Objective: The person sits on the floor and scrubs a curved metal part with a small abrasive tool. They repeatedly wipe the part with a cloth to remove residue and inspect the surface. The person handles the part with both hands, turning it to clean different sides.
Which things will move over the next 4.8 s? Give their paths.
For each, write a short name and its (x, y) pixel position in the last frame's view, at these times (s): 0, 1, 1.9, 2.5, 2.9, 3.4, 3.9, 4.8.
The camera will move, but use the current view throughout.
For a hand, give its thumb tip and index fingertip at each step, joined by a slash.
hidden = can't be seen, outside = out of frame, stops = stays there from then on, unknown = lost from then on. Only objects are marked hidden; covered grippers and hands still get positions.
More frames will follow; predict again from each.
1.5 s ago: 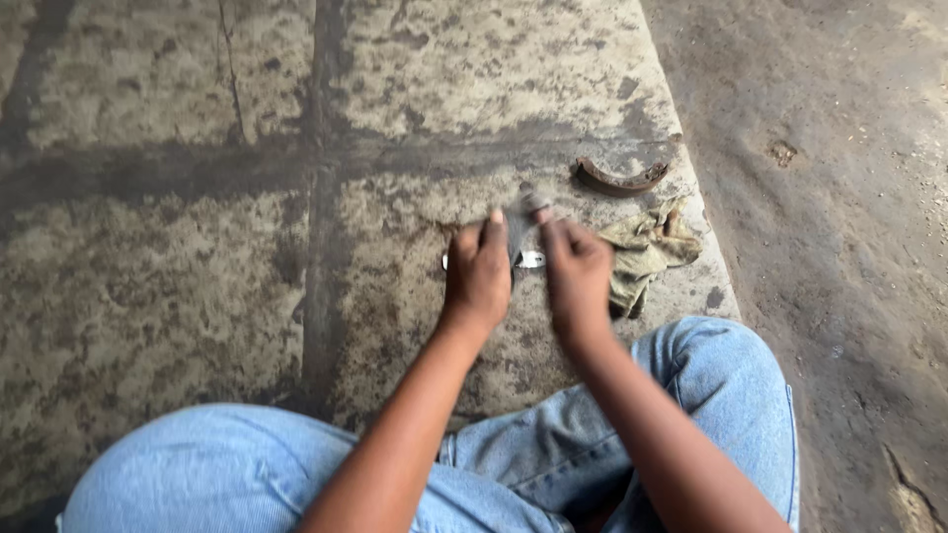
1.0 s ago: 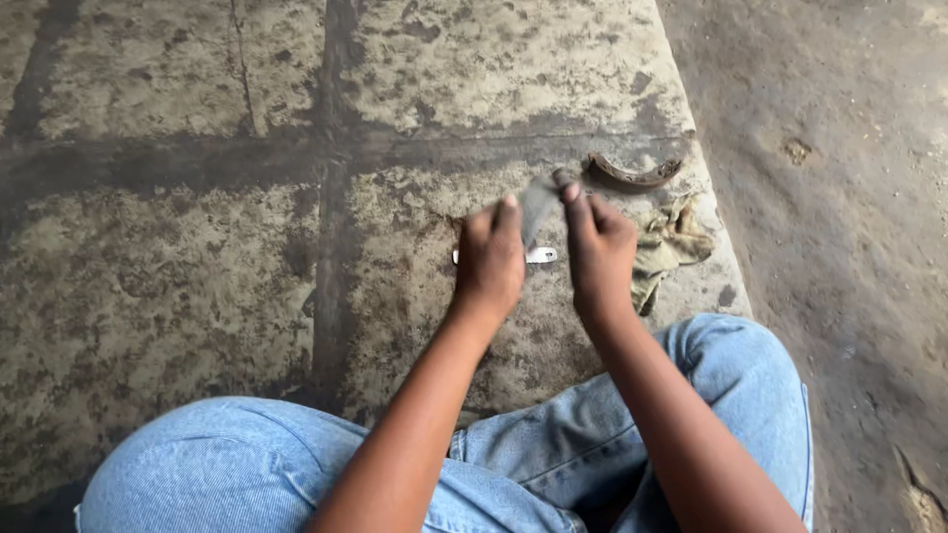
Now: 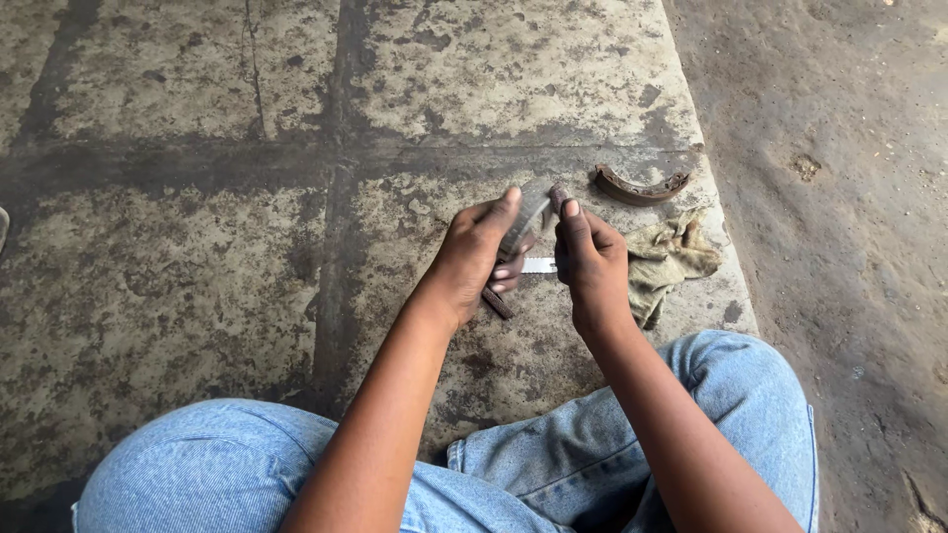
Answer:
curved metal brake shoe with grey lining: (521, 222) (514, 226) (520, 231) (524, 212) (521, 227) (521, 208) (558, 250) (540, 229)
small dark roll of sandpaper: (560, 200) (526, 216) (542, 200) (513, 230) (546, 198) (619, 202) (637, 189) (549, 222)
left hand: (513, 192)/(522, 236) (492, 210)/(523, 228) (496, 221)/(516, 250) (488, 209)/(510, 238) (496, 227)/(518, 256) (490, 203)/(524, 233) (527, 234)/(561, 254) (518, 207)/(551, 241)
right hand: (575, 206)/(561, 243) (535, 218)/(527, 244) (550, 208)/(544, 243) (528, 246)/(530, 269) (553, 204)/(556, 239) (630, 216)/(602, 223) (658, 193)/(618, 221) (560, 218)/(546, 238)

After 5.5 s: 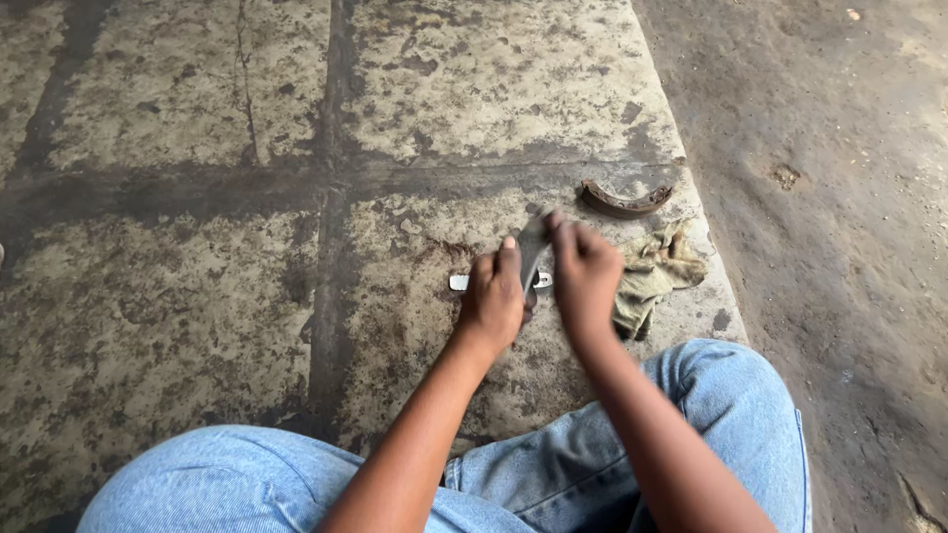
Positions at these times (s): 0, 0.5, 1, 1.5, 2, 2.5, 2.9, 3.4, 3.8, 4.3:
small dark roll of sandpaper: (550, 224) (525, 242) (530, 234) (554, 223) (541, 216) (533, 229) (551, 214) (544, 224) (538, 242) (547, 223)
right hand: (559, 219)/(548, 252) (537, 240)/(545, 278) (542, 236)/(527, 258) (566, 220)/(547, 226) (552, 216)/(527, 239) (541, 229)/(527, 261) (566, 217)/(539, 228) (552, 218)/(544, 263) (544, 242)/(542, 278) (554, 219)/(539, 252)

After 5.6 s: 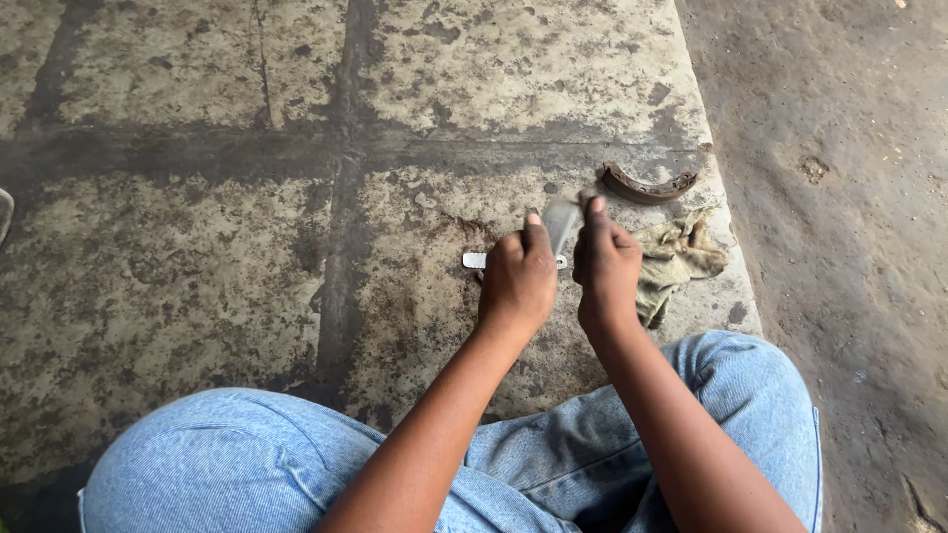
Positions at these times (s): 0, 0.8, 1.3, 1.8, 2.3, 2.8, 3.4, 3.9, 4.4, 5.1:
curved metal brake shoe with grey lining: (555, 230) (547, 238) (541, 216) (544, 224) (545, 230) (539, 235) (549, 224) (547, 224) (512, 234) (520, 229)
small dark roll of sandpaper: (587, 203) (577, 212) (559, 230) (556, 231) (570, 202) (563, 213) (665, 197) (655, 201) (641, 198) (550, 363)
dirty olive-green cloth rag: (677, 259) (677, 259) (677, 259) (677, 259) (677, 259) (677, 259) (677, 259) (677, 259) (677, 259) (609, 286)
left hand: (532, 217)/(549, 268) (526, 223)/(540, 284) (520, 200)/(533, 258) (524, 210)/(537, 261) (523, 214)/(526, 255) (524, 218)/(535, 265) (519, 204)/(548, 257) (519, 201)/(555, 257) (487, 201)/(532, 237) (497, 203)/(526, 249)
right hand: (602, 200)/(586, 243) (583, 212)/(568, 257) (560, 231)/(548, 259) (563, 226)/(547, 249) (578, 198)/(565, 240) (565, 215)/(545, 223) (674, 198)/(633, 222) (667, 199)/(629, 223) (643, 200)/(627, 227) (614, 247)/(621, 236)

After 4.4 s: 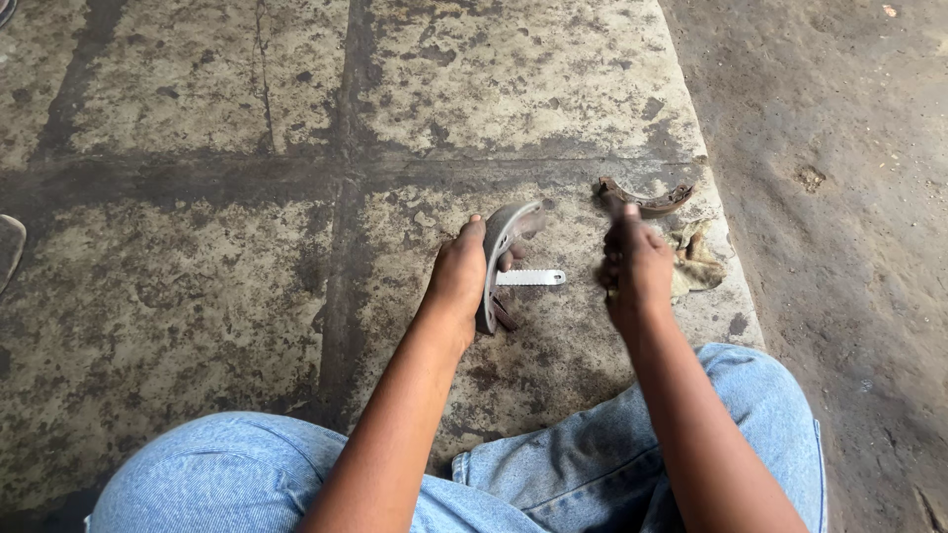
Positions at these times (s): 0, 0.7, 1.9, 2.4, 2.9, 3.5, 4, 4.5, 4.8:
curved metal brake shoe with grey lining: (499, 249) (508, 244) (542, 257) (494, 209) (459, 213) (466, 203) (472, 191) stops
small dark roll of sandpaper: (616, 210) (528, 380) stops
dirty olive-green cloth rag: (693, 266) (590, 295) (586, 277) (538, 258) (555, 287) (596, 275) (596, 275) (596, 265) (610, 257)
left hand: (473, 217)/(519, 251) (484, 218)/(515, 262) (525, 229)/(543, 278) (466, 192)/(505, 208) (429, 183)/(469, 220) (435, 175)/(477, 210) (440, 168)/(490, 197) stops
right hand: (629, 211)/(615, 237) (603, 258)/(611, 246) (642, 200)/(645, 202) (502, 305)/(502, 291) (623, 237)/(628, 229) (536, 300)/(528, 306) (507, 358)/(523, 380) (550, 319)/(548, 276) (556, 270)/(564, 259)

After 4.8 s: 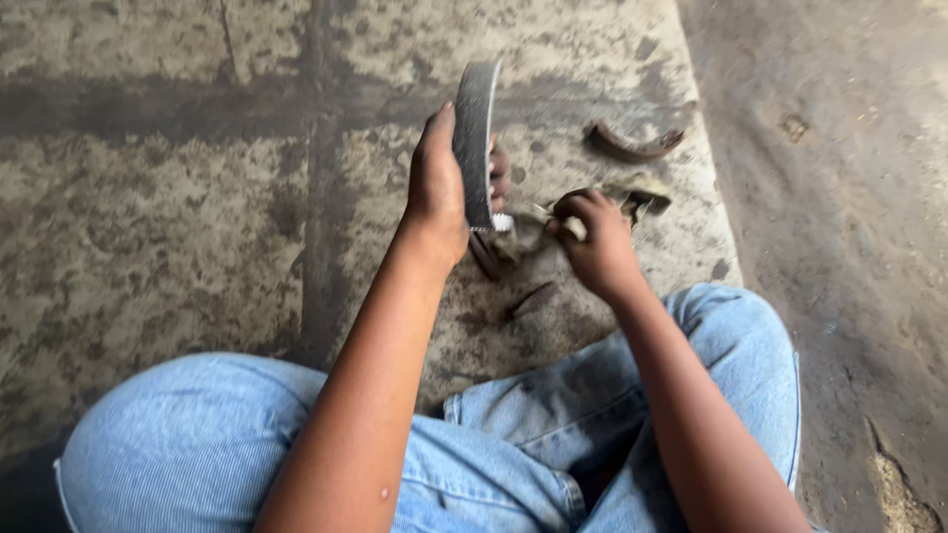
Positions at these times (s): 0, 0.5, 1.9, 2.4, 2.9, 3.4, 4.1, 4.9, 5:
curved metal brake shoe with grey lining: (476, 141) (480, 159) (489, 150) (487, 156) (522, 172) (532, 221) (510, 217) (490, 224) (494, 229)
small dark roll of sandpaper: (533, 301) (533, 301) (533, 301) (533, 301) (604, 247) (684, 216) (591, 171) (532, 208) (540, 192)
dirty olive-green cloth rag: (604, 212) (566, 246) (593, 244) (657, 224) stops
left hand: (445, 105)/(487, 144) (448, 125)/(491, 158) (456, 114)/(500, 128) (457, 112)/(495, 127) (496, 160)/(527, 187) (508, 217)/(531, 260) (489, 202)/(508, 257) (480, 203)/(483, 243) (477, 206)/(481, 246)
right hand: (550, 225)/(559, 215) (591, 216)/(596, 218) (664, 205)/(670, 197) (538, 306)/(520, 280) (569, 248)/(572, 231) (589, 216)/(578, 204) (534, 202)/(554, 214) (506, 211)/(528, 230) (513, 200)/(532, 224)

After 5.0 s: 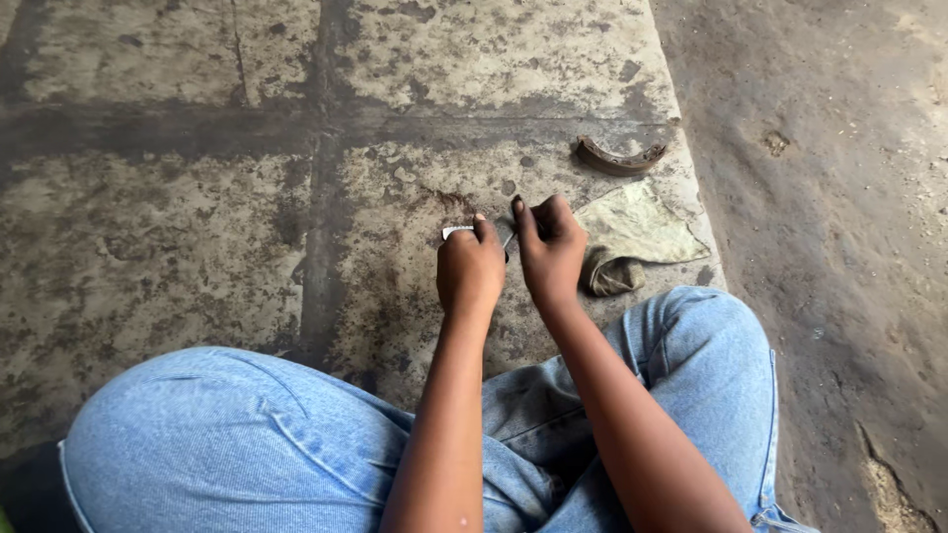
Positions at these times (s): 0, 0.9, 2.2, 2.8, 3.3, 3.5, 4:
curved metal brake shoe with grey lining: (502, 234) (508, 225) (524, 213) (491, 184) (478, 196) (476, 202) (481, 206)
small dark roll of sandpaper: (517, 204) (522, 208) (587, 197) (601, 205) (609, 201) stops
left hand: (486, 212)/(490, 249) (488, 207)/(497, 243) (491, 203)/(512, 248) (510, 201)/(510, 183) (499, 221)/(495, 164) (463, 207)/(492, 175) (451, 191)/(509, 202)
right hand: (518, 208)/(536, 230) (530, 202)/(539, 238) (585, 197)/(588, 238) (606, 204)/(597, 234) (618, 200)/(606, 234) stops

